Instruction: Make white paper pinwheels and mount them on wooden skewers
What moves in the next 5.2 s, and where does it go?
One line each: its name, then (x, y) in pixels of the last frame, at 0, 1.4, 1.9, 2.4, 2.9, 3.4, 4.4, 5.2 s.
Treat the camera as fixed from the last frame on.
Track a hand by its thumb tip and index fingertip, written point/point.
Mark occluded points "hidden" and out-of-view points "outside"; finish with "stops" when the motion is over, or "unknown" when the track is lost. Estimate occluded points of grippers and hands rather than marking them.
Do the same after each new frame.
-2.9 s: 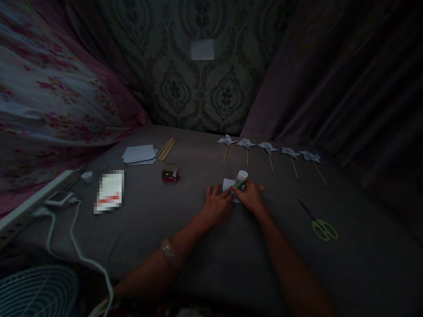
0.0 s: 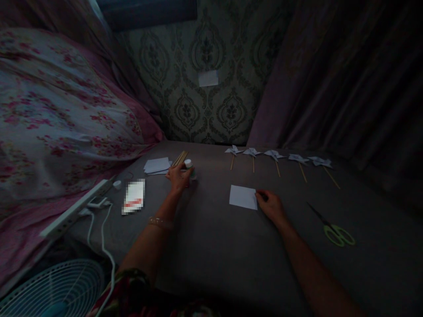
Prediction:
slit white paper square: (243, 197) (243, 197) (243, 197) (244, 195) (244, 192) (247, 191) (218, 177) (221, 174)
left hand: (193, 168)/(189, 166) (195, 172)/(191, 167) (195, 172)/(187, 166) (227, 179)/(225, 177) (231, 181)/(227, 181) (244, 190)/(242, 189) (220, 176)/(218, 174) (222, 177)/(221, 175)
right hand: (257, 194)/(255, 192) (255, 194)/(256, 191) (251, 194)/(256, 187) (253, 195)/(256, 190) (259, 184)/(259, 184) (265, 180)/(265, 181) (231, 188)/(225, 183) (229, 186)/(227, 184)

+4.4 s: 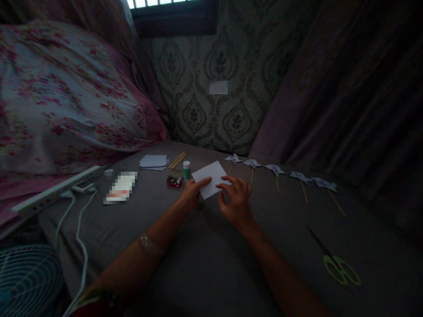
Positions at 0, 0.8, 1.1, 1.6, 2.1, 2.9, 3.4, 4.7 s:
slit white paper square: (211, 180) (214, 176) (213, 176) (214, 177) (215, 177) (216, 179) (219, 188) (222, 185)
left hand: (212, 178)/(211, 176) (214, 178)/(214, 177) (213, 176)/(214, 177) (214, 178)/(215, 179) (216, 180)/(217, 179) (218, 184)/(219, 183) (221, 191)/(221, 187) (223, 188)/(223, 188)
right hand: (222, 192)/(216, 186) (219, 189)/(218, 187) (221, 185)/(220, 187) (220, 186)/(223, 190) (221, 187)/(222, 191) (219, 188)/(222, 192) (226, 183)/(226, 182) (223, 183)/(226, 183)

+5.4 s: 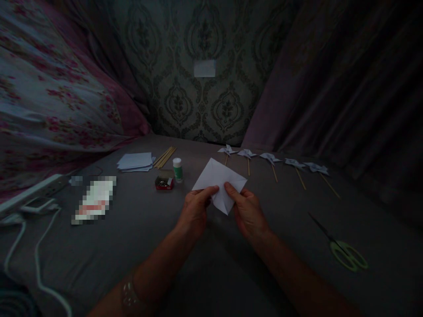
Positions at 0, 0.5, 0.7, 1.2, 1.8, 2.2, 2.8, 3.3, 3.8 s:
slit white paper square: (220, 185) (211, 182) (212, 183) (216, 182) (220, 185) (221, 185) (222, 186) stops
left hand: (219, 187)/(218, 188) (211, 183)/(208, 182) (212, 183)/(210, 183) (217, 185)/(216, 189) (222, 189)/(222, 191) (224, 189)/(224, 192) (225, 190)/(224, 193) (223, 191)/(224, 193) (223, 194)/(221, 198)
right hand: (228, 181)/(225, 181) (229, 200)/(220, 199) (228, 198)/(223, 197) (227, 192)/(227, 192) (230, 190)/(230, 192) (230, 189)/(230, 192) (230, 189)/(230, 192) (228, 191)/(228, 195) (227, 192)/(225, 188)

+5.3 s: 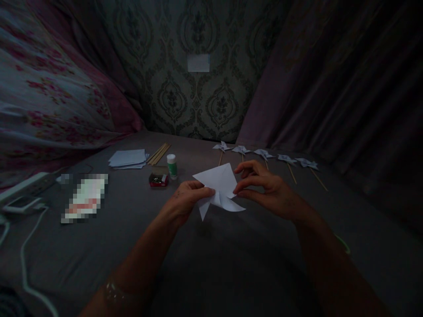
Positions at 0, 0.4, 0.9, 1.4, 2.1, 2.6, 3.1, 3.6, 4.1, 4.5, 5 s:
left hand: (217, 193)/(215, 192) (218, 191)/(216, 193) (221, 193)/(219, 194) (222, 193)/(218, 197) (222, 194)/(217, 199) (223, 195)/(219, 199) (222, 195)/(221, 197) (223, 195)/(222, 195) (225, 195)/(225, 194) (222, 192)/(219, 193) (225, 195)/(224, 194)
right hand: (237, 194)/(234, 195) (231, 192)/(230, 193) (230, 193)/(228, 192) (229, 192)/(229, 191) (229, 191)/(229, 192) (228, 192)/(230, 193) (228, 191)/(229, 192) (227, 192)/(229, 192) (227, 192)/(229, 194) (240, 172)/(239, 170) (233, 180)/(232, 179)

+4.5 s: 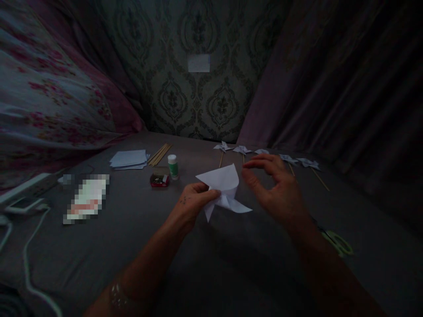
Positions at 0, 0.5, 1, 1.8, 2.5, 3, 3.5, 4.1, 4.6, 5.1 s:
slit white paper square: (221, 190) (224, 191) (229, 197) (225, 195) (218, 193) (217, 192) (223, 196) (225, 189) (228, 190) (232, 196)
left hand: (223, 193)/(220, 194) (227, 195)/(225, 194) (229, 202)/(229, 199) (224, 197)/(223, 199) (218, 192)/(215, 194) (218, 193)/(213, 199) (221, 201)/(219, 204) (223, 194)/(221, 200) (226, 197)/(226, 199) (229, 202)/(227, 205)
right hand: (241, 173)/(240, 171) (234, 181)/(233, 179) (242, 177)/(241, 178) (239, 178)/(238, 178) (224, 191)/(221, 190) (230, 185)/(228, 187) (238, 181)/(233, 181) (239, 175)/(234, 175) (241, 175)/(239, 176) (247, 175)/(243, 175)

